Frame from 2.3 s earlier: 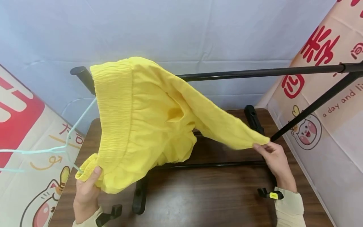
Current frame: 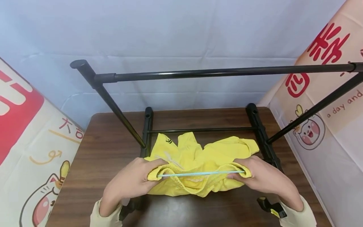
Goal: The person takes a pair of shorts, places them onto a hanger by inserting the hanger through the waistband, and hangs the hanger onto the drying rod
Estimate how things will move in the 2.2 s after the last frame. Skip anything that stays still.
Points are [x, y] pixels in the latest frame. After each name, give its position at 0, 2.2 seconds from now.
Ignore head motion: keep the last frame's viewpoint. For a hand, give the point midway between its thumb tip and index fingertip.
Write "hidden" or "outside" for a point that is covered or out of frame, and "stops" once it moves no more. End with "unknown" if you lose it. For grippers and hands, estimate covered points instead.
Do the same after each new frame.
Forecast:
yellow shorts: [200, 164] [229, 167]
light blue clothes hanger: [200, 173] [265, 141]
left hand: [172, 174] [161, 144]
right hand: [238, 177] [299, 162]

